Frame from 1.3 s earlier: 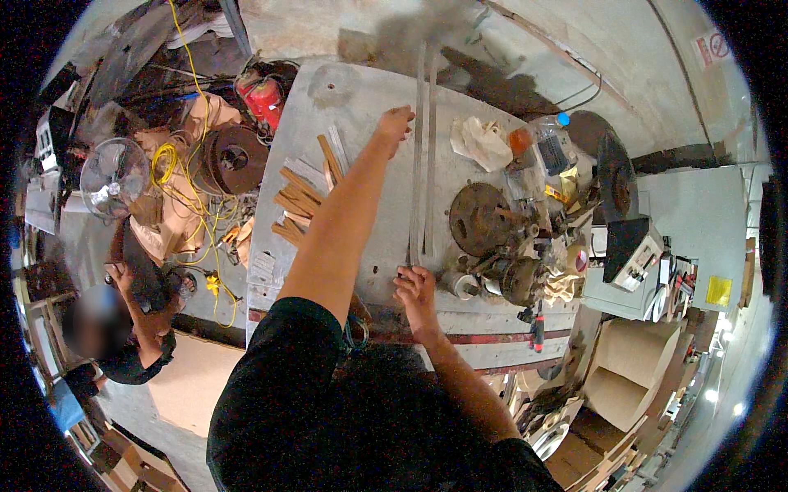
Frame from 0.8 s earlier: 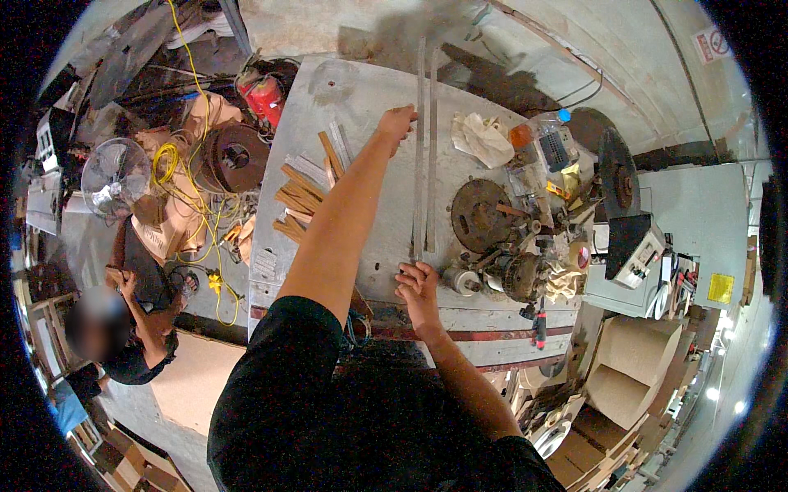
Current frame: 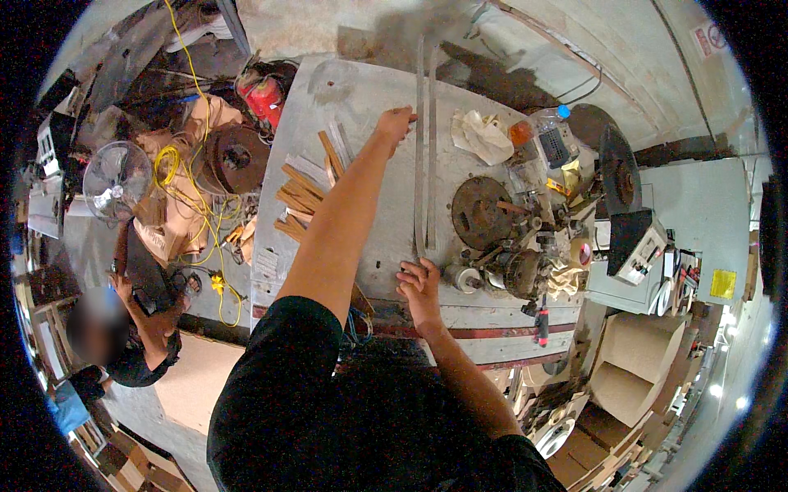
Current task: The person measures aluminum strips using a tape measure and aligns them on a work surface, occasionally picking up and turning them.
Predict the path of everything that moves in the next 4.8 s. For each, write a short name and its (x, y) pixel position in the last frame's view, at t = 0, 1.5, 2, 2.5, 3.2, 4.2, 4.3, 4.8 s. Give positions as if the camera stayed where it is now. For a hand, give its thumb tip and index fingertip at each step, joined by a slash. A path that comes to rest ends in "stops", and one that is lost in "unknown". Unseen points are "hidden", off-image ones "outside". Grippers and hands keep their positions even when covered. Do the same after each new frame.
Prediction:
left hand: (409, 108)/(415, 117) (362, 194)/(371, 204) (404, 318)/(409, 327) (352, 351)/(357, 353) (344, 371)/(346, 368) (341, 374)/(346, 373) (355, 353)/(354, 353) (421, 285)/(413, 277)
right hand: (405, 283)/(421, 259) (407, 320)/(400, 312) (498, 329)/(492, 322) (631, 251)/(634, 247) (627, 252)/(636, 246) (621, 248)/(630, 240) stops

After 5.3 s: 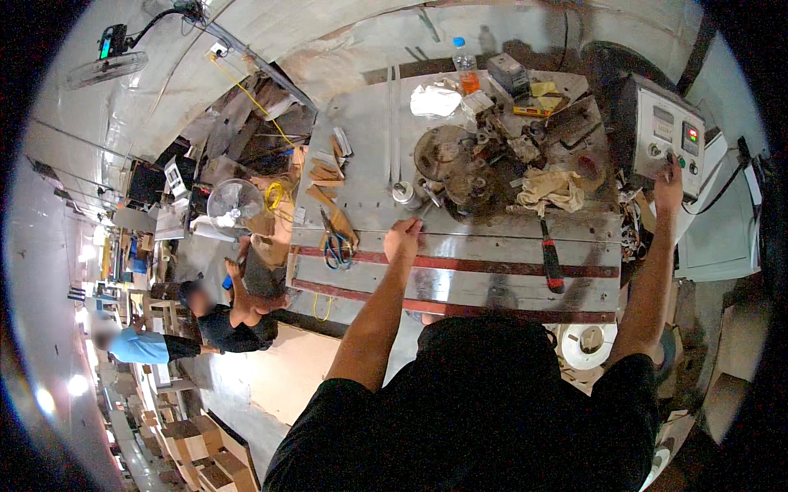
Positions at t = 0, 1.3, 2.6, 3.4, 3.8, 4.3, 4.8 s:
long thin silver strip: (425, 213) (406, 225) (388, 255) (384, 260) (371, 266) (368, 268) (369, 287)
left hand: (420, 223)/(416, 220) (376, 257)/(373, 257) (338, 309)/(336, 308) (329, 314)/(330, 312) (321, 315)/(320, 311) (310, 323)/(310, 322) (300, 367)/(303, 365)
right hand: (660, 171)/(673, 156) (664, 167)/(671, 152) (665, 136)/(661, 145) (460, 298)/(462, 301) (396, 341)/(398, 340) (376, 322)/(377, 321) (381, 310)/(376, 300)

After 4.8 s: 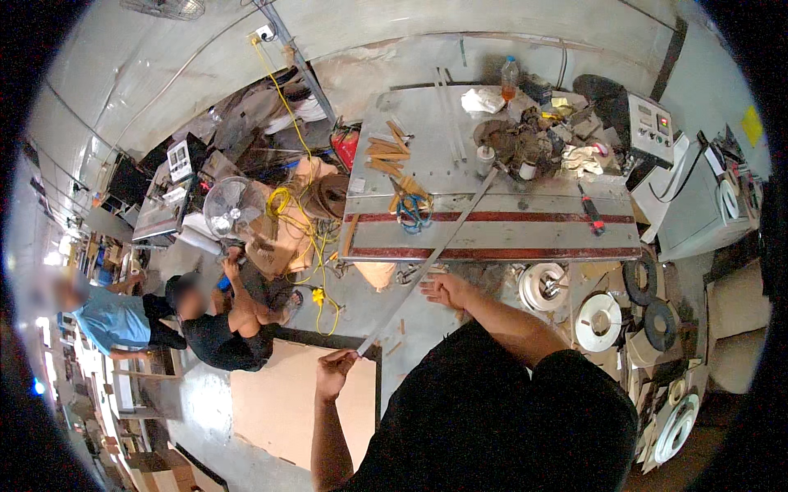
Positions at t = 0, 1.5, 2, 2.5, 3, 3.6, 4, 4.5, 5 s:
long thin silver strip: (441, 248) (416, 168) (427, 137) (436, 117) (425, 122) stops
left hand: (355, 357)/(357, 354) (403, 278)/(406, 277) (418, 191)/(425, 197) (437, 159)/(442, 162) (436, 178)/(440, 179) (440, 182)/(440, 177) (441, 182)/(447, 174) (445, 190)/(448, 187) (396, 258)/(402, 268)
right hand: (436, 287)/(426, 280) (419, 167)/(407, 174) (436, 183)/(421, 190) (479, 238)/(474, 233) (486, 248)/(479, 244) (471, 207)/(465, 207) (466, 215)/(459, 215) (469, 214)/(462, 214) (520, 264)/(515, 268)

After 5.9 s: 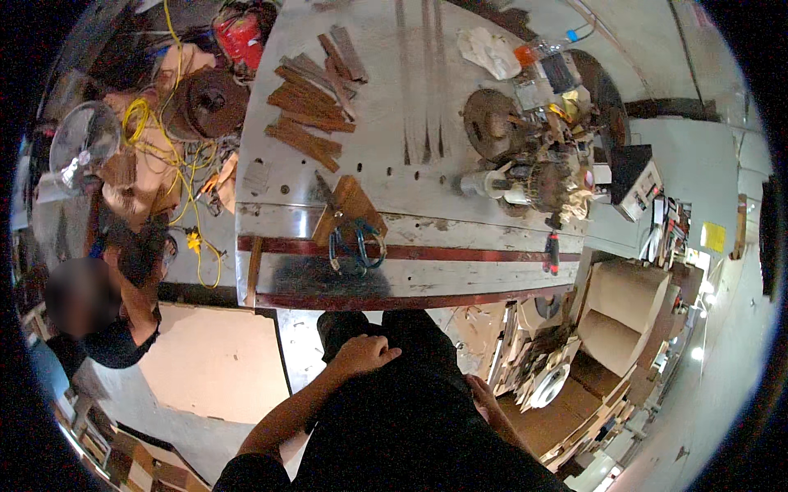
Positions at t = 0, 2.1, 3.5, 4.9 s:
left hand: (400, 353)/(379, 355) (319, 360)/(328, 366) (417, 269)/(411, 265) (456, 203)/(451, 193)
right hand: (475, 381)/(467, 379) (626, 203)/(629, 201) (613, 192)/(616, 185) (617, 190)/(628, 184)

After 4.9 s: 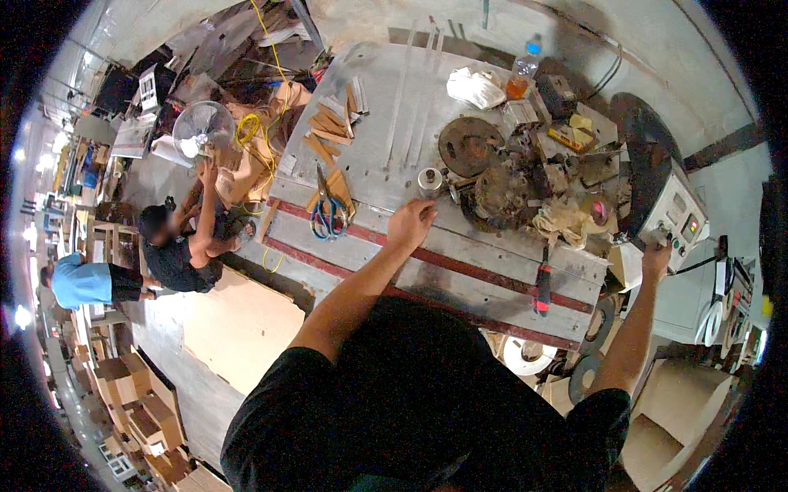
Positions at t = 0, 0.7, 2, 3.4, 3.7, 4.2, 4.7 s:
long thin silver strip: (437, 198) (424, 208) (400, 225) (377, 238) (378, 241) (363, 240) (331, 279)
left hand: (435, 213)/(433, 204) (403, 219)/(400, 216) (346, 249)/(345, 249) (309, 279)/(303, 274) (291, 285)/(293, 283) (279, 302)/(280, 301) (275, 380)/(277, 380)
right hand: (654, 237)/(670, 232) (654, 234)/(664, 238) (673, 236)/(675, 242) (516, 286)/(515, 292) (430, 316)/(431, 322) (377, 325)/(380, 327) (365, 305)/(354, 300)

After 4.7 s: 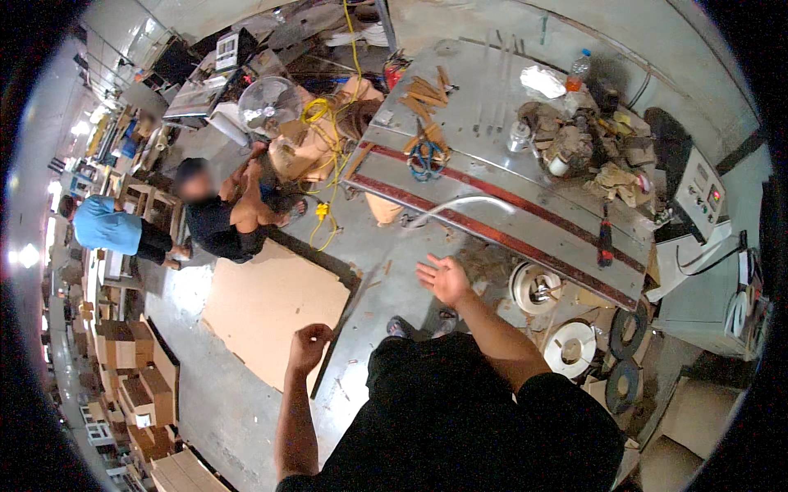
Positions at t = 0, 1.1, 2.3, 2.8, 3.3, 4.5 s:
long thin silver strip: (412, 225) (335, 358) (436, 131) (461, 96) (465, 75) (468, 41)
left hand: (327, 334)/(330, 336) (274, 426)/(276, 427) (381, 216)/(380, 219) (421, 152)/(426, 154) (457, 96)/(461, 100) (423, 90)/(426, 91)
right hand: (440, 258)/(426, 256) (402, 281)/(380, 270) (464, 95)/(451, 88) (470, 82)/(458, 79) (473, 75)/(460, 80) (481, 63)/(469, 69)

